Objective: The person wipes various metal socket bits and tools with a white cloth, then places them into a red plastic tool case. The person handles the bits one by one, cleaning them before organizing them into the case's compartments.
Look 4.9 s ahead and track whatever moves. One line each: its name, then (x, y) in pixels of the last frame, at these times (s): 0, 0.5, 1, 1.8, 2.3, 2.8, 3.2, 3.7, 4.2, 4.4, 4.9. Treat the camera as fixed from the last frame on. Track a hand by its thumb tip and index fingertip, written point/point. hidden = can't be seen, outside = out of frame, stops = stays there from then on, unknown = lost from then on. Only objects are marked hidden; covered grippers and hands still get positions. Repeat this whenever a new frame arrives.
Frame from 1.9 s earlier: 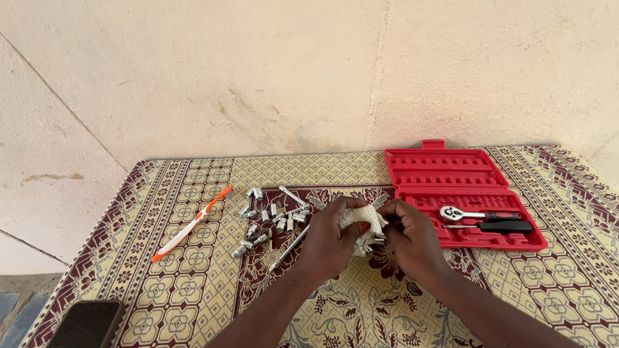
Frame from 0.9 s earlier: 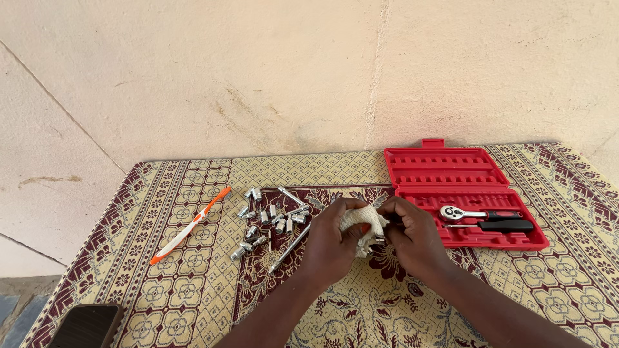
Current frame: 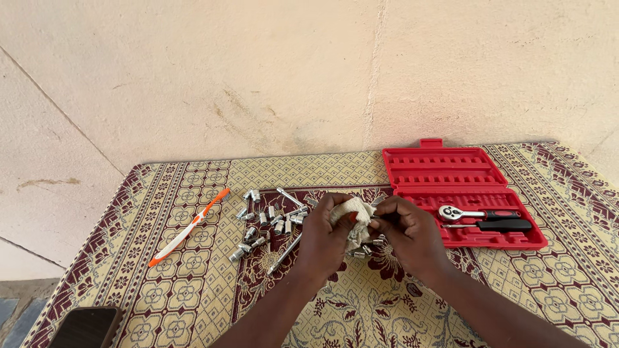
white cloth: (355, 218) (347, 214) (357, 223) (357, 225) (351, 224) (348, 218) (347, 216) (331, 209) stops
metal socket bit: (373, 215) (381, 204) (379, 220) (397, 194) (407, 180) (385, 160) (387, 162) (385, 159) (369, 137) (362, 128) (362, 128)
left hand: (355, 219)/(354, 206) (343, 202)/(347, 194) (362, 225)/(361, 208) (359, 223)/(359, 210) (353, 224)/(350, 207) (346, 220)/(345, 201) (346, 218)/(342, 201) (313, 191)/(326, 189) (307, 185)/(314, 182) (307, 186)/(322, 181) (311, 187)/(329, 186)
right hand: (375, 224)/(375, 217) (382, 212)/(377, 200) (381, 227)/(377, 214) (382, 226)/(382, 211) (417, 188)/(416, 179) (393, 160)/(390, 157) (399, 161)/(392, 160) (403, 165)/(391, 155) (407, 178)/(389, 153) (379, 204)/(366, 194) (383, 207)/(364, 191)

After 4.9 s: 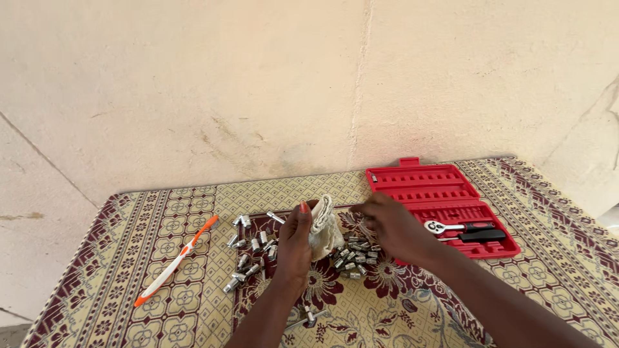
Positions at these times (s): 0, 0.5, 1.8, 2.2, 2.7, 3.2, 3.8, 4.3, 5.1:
white cloth: (325, 228) (328, 232) (331, 230) (320, 226) (322, 227) (329, 229) (328, 229) (330, 232) (346, 237)
red plastic tool case: (434, 209) (434, 209) (390, 191) (397, 189) stops
metal socket bit: hidden (429, 195) hidden hidden (450, 151) hidden hidden (363, 238) (366, 231)
left hand: (302, 207)/(318, 206) (314, 211)/(325, 209) (317, 208)/(332, 214) (304, 208)/(316, 207) (304, 209)/(316, 212) (311, 209)/(324, 212) (312, 210)/(318, 208) (314, 213)/(319, 211) (353, 245)/(351, 218)
right hand: (371, 224)/(352, 210) (433, 184)/(429, 191) (427, 173)/(428, 167) (434, 171)/(434, 166) (446, 152)/(442, 141) (369, 227)/(358, 225) outside (372, 242)/(364, 232) (366, 238)/(359, 227)

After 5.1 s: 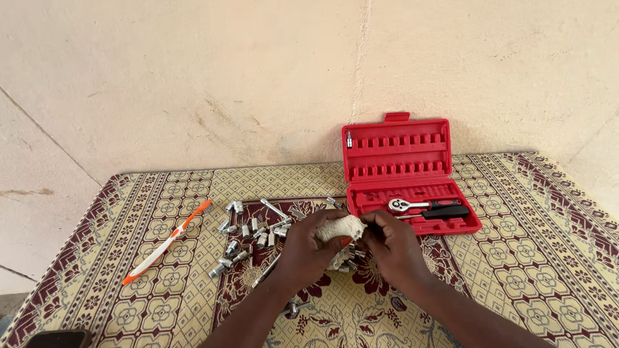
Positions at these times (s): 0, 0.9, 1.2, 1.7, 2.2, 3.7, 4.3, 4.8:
right hand: (364, 234)/(358, 222) (371, 244)/(359, 235) (373, 238)/(364, 230) (370, 234)/(369, 235) (365, 234)/(360, 228) (374, 220)/(368, 223) (368, 237)/(365, 225) (376, 239)/(367, 227)

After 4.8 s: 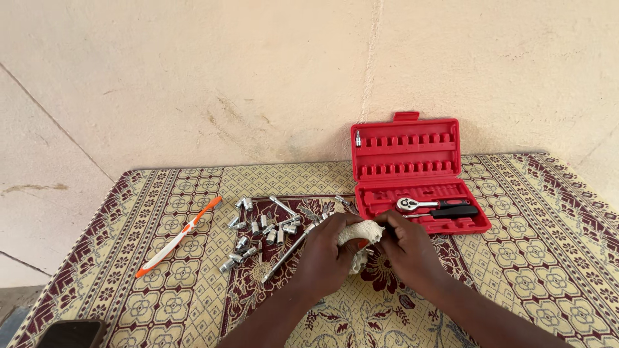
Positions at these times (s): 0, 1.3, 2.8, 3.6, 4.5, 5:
right hand: (384, 239)/(375, 227) (384, 240)/(370, 228) (377, 239)/(370, 226) (377, 247)/(370, 247) (373, 246)/(371, 232) (378, 242)/(372, 229)

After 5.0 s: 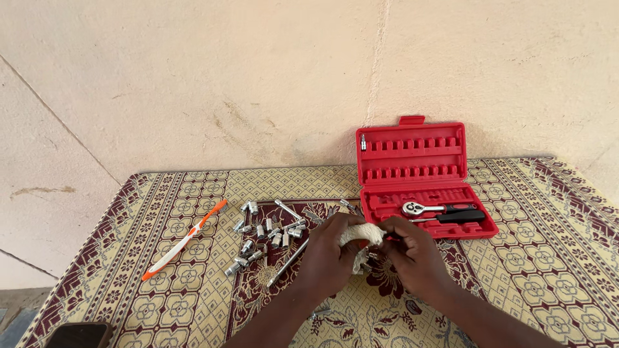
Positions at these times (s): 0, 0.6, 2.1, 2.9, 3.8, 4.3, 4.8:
metal socket bit: (389, 237) (372, 229) hidden (380, 144) (371, 147) stops
left hand: (361, 243)/(362, 221) (355, 225)/(357, 214) (366, 249)/(366, 225) (363, 239)/(359, 223) stops
right hand: (383, 244)/(377, 232) (377, 237)/(368, 224) (389, 240)/(377, 234) (381, 139)/(383, 133) (371, 149)/(378, 142) (364, 167)/(368, 136) (362, 165)/(360, 136)

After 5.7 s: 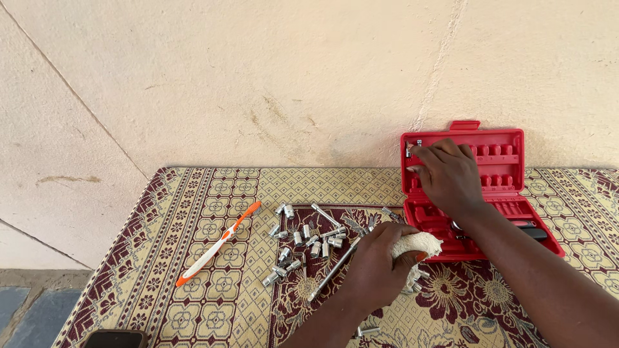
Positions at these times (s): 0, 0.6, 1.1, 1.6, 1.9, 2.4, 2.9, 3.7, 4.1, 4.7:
white cloth: (416, 247) (415, 248) (398, 227) (351, 210) (356, 212) (389, 229) (395, 239) (402, 242) (401, 242) (407, 243)
metal socket bit: hidden hidden hidden hidden hidden (423, 230) (407, 239) hidden hidden hidden
left hand: (422, 256)/(415, 230) (421, 255)/(414, 229) (402, 228)/(398, 216) (344, 198)/(344, 191) (352, 200)/(349, 194) (382, 216)/(385, 204) (381, 218)/(391, 211) (406, 250)/(410, 222) stops
right hand: (419, 166)/(412, 149) (415, 166)/(413, 150) (440, 201)/(445, 193) (421, 263)/(412, 252) (415, 267)/(406, 255) (425, 235)/(417, 222) (419, 242)/(410, 231) (426, 244)/(419, 235) (429, 243)/(422, 231) (433, 245)/(424, 231)

